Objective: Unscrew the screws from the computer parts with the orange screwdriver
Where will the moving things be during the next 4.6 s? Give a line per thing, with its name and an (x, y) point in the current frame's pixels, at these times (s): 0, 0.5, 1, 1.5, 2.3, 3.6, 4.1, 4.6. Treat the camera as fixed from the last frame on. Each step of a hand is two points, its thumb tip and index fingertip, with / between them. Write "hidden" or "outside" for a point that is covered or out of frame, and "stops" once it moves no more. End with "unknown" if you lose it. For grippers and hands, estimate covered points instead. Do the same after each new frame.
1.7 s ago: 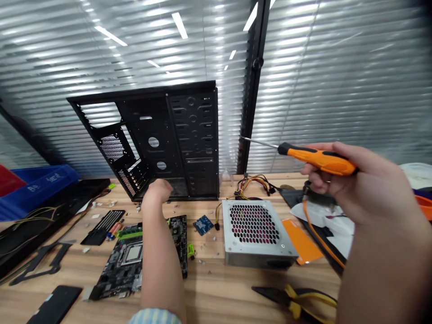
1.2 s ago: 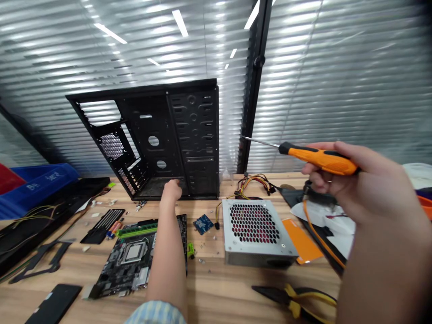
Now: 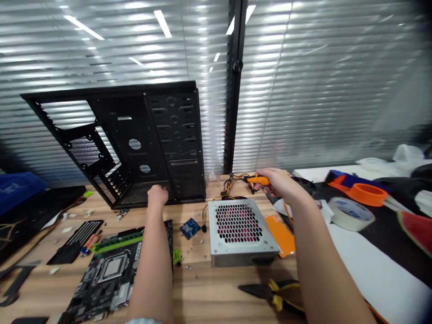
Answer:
orange and black screwdriver: (253, 180) (256, 172) (273, 158) (252, 182) (258, 171) (297, 163) (300, 160) (314, 154)
left hand: (165, 190)/(164, 191) (154, 184)/(129, 182) (159, 171)/(155, 171) (177, 176)/(172, 177) (178, 176)/(172, 177) (210, 159)/(204, 152) (204, 157)/(204, 159) (143, 152)/(141, 153)
right hand: (254, 172)/(253, 176) (262, 166)/(257, 169) (288, 151)/(277, 152) (255, 174)/(251, 178) (265, 164)/(259, 168) (328, 149)/(301, 150) (336, 148)/(307, 149) (354, 143)/(318, 142)

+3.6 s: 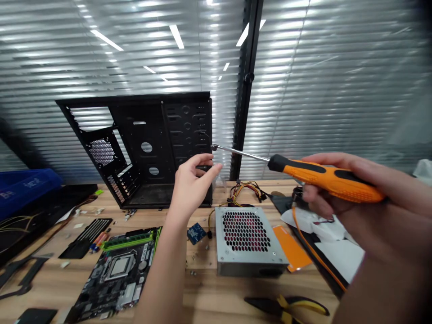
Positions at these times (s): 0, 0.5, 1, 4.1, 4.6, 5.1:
orange and black screwdriver: (311, 173) (314, 170) (328, 165) (274, 134) (229, 156) (223, 158)
left hand: (221, 165)/(215, 158) (216, 162)/(215, 164) (159, 155)/(156, 156) unknown
right hand: (343, 161)/(315, 160) (352, 160)/(322, 160) (371, 156)/(332, 153) (272, 172)/(281, 145) (221, 191)/(225, 175) (222, 189)/(223, 179)

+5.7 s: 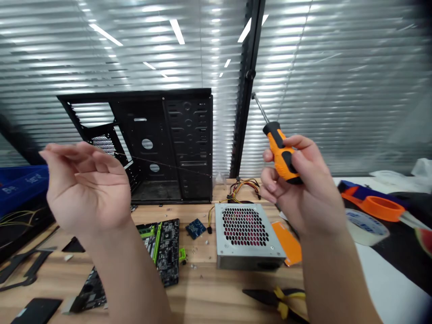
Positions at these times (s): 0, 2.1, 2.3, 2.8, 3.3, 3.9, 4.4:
orange and black screwdriver: (275, 138) (258, 149) (250, 151) (251, 150) (249, 151) (248, 153) (258, 151)
left hand: (51, 146)/(63, 147) (142, 140)/(139, 143) (216, 170)/(220, 173) (252, 188)/(253, 203) (248, 183)/(247, 199) (216, 174)/(212, 182) (157, 160)/(160, 163)
right hand: (286, 152)/(286, 147) (274, 160)/(268, 156) (267, 162)/(261, 158) (266, 160)/(259, 157) (268, 159)/(259, 157) (267, 160)/(258, 159) (269, 160)/(265, 157)

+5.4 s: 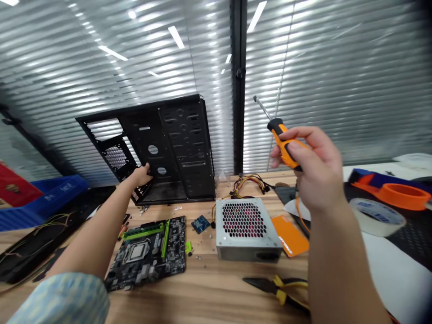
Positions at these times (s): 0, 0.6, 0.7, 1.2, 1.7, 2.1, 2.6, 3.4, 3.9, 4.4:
orange and black screwdriver: (279, 132) (299, 157) (285, 162) (269, 166) (291, 147) (330, 139) (342, 138) (260, 181) (284, 148) (304, 141)
left hand: (151, 177)/(150, 165) (184, 205)/(184, 183) (195, 210)/(193, 190) (211, 224)/(210, 201) (204, 213)/(203, 195) (203, 194)/(199, 179) (202, 177)/(188, 152) (207, 185)/(199, 169) (206, 183)/(200, 168) (205, 172)/(195, 149)
right hand: (287, 142)/(285, 141) (297, 147)/(296, 147) (283, 150)/(283, 153) (258, 158)/(264, 165) (303, 139)/(292, 139) (417, 130)/(337, 128) unknown

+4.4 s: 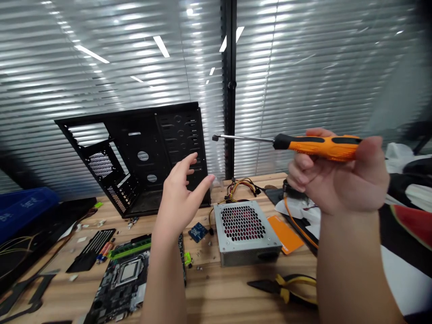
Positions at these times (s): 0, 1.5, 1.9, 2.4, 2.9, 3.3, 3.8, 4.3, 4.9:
orange and black screwdriver: (305, 145) (325, 141) (256, 179) (262, 161) (283, 154) (295, 150) (289, 133) (254, 151) (292, 151)
left hand: (212, 176)/(198, 155) (211, 185)/(213, 184) (210, 187)/(212, 185) (214, 186)/(209, 176) (225, 180)/(214, 159) (221, 173)/(225, 173) (218, 174)/(219, 173) (238, 191)/(239, 191) (214, 188)/(214, 185)
right hand: (367, 129)/(310, 135) (398, 126)/(330, 130) (251, 174)/(254, 176) (271, 154)/(262, 156) (324, 140)/(286, 144) (347, 137)/(300, 140) (289, 157)/(302, 140) (233, 174)/(249, 160) (259, 158)/(286, 144)

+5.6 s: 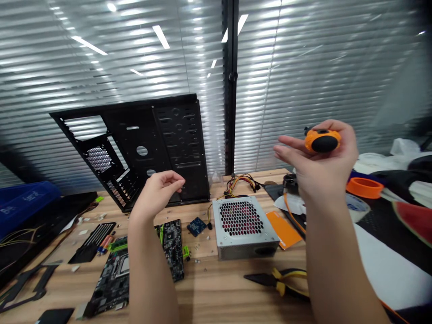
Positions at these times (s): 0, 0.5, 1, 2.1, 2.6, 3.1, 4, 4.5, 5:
orange and black screwdriver: (320, 140) (300, 143) (268, 153) (244, 164) (274, 150) (291, 145) hidden hidden (240, 169)
left hand: (187, 181)/(185, 185) (186, 180)/(188, 169) (247, 191)/(240, 176) (184, 182)/(181, 186) unknown
right hand: (280, 149)/(314, 132) (264, 152)/(294, 135) (241, 162)/(263, 145) (217, 188)/(234, 156) (240, 162)/(265, 141) (258, 154)/(283, 135) unknown

